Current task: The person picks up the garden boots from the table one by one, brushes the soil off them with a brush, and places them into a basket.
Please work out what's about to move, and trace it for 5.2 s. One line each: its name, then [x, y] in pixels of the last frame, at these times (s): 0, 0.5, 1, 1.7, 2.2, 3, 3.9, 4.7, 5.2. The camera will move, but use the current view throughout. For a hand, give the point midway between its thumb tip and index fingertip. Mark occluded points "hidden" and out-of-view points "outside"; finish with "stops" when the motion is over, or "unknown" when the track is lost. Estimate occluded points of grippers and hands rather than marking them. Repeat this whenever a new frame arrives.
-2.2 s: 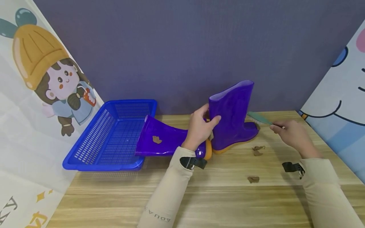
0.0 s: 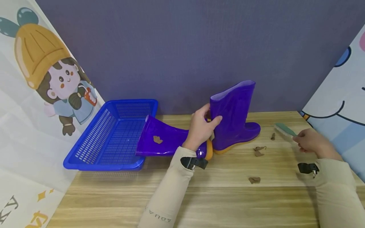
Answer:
purple rubber boot: [233, 121] [235, 122] [243, 124] [253, 116] [238, 127] [236, 129] [234, 136] [232, 129] [224, 126]
green cleaning brush: hidden [288, 120] [289, 117] [296, 113] [288, 111] [281, 116] [260, 120] [267, 112] [258, 115]
left hand: [222, 113] [224, 112] [225, 111] [237, 84] [233, 82] [234, 96] [245, 105] [233, 100] [217, 99]

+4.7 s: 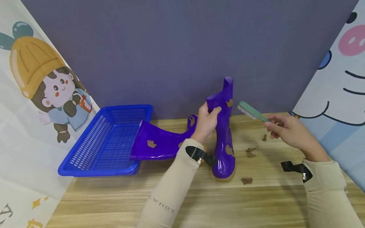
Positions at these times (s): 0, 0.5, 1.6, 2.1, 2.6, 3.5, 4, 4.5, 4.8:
purple rubber boot: [223, 131] [215, 128] stops
green cleaning brush: [255, 114] [247, 117] [217, 109] [225, 110] [230, 109] [228, 109] [228, 115] [238, 107] [232, 111]
left hand: [223, 103] [208, 103] [210, 106] [210, 107] [210, 108] [209, 107] stops
right hand: [267, 121] [260, 124] [226, 120] [229, 124] [236, 123] [233, 123] [236, 128] [244, 121] [239, 124]

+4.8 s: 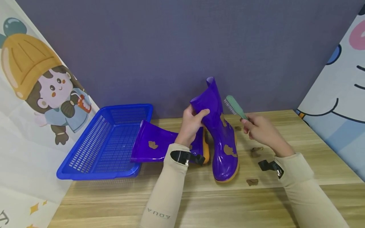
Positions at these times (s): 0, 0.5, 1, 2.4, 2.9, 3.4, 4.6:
green cleaning brush: [237, 110] [234, 112] [235, 119] [244, 128] [231, 118] [231, 128] [229, 132]
left hand: [210, 107] [207, 106] [203, 106] [207, 105] stops
right hand: [245, 123] [242, 126] [243, 129] [255, 132] [242, 132] [245, 140] [240, 144]

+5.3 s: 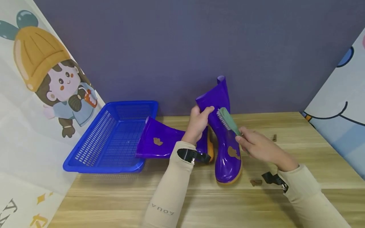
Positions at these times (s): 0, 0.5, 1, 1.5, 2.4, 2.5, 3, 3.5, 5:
green cleaning brush: [230, 124] [237, 127] [244, 130] [236, 121] [253, 132] [254, 131] [257, 127] [249, 133] [262, 132]
left hand: [216, 105] [218, 106] [213, 105] [214, 104] [211, 104] [212, 104] [213, 104] [214, 104] [219, 116]
right hand: [241, 139] [245, 142] [254, 144] [247, 138] [264, 144] [267, 143] [270, 135] [261, 141] [274, 139]

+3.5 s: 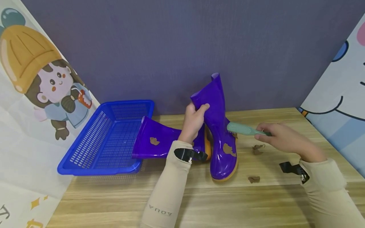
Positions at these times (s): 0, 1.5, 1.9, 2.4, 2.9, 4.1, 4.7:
purple rubber boot: [218, 127] [221, 127] [222, 127] [225, 127] [223, 125] [213, 121] [213, 121]
green cleaning brush: [246, 130] [260, 129] [260, 128] [260, 126] [262, 123] [233, 141] [240, 139]
left hand: [211, 102] [216, 114] [218, 119] [224, 120] [222, 116] [211, 114] [210, 115]
right hand: [259, 138] [271, 136] [272, 134] [272, 133] [274, 132] [248, 153] [254, 150]

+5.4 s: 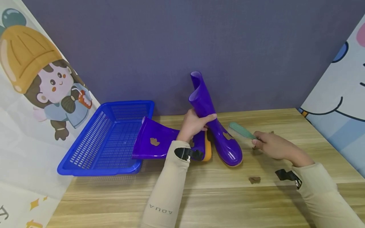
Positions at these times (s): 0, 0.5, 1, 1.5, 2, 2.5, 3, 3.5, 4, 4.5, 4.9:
green cleaning brush: [244, 132] [237, 140] [243, 137] [245, 130] [241, 138] [244, 137] [236, 138] [245, 137] [246, 131] [243, 138] [248, 137]
left hand: [213, 113] [209, 105] [205, 109] stops

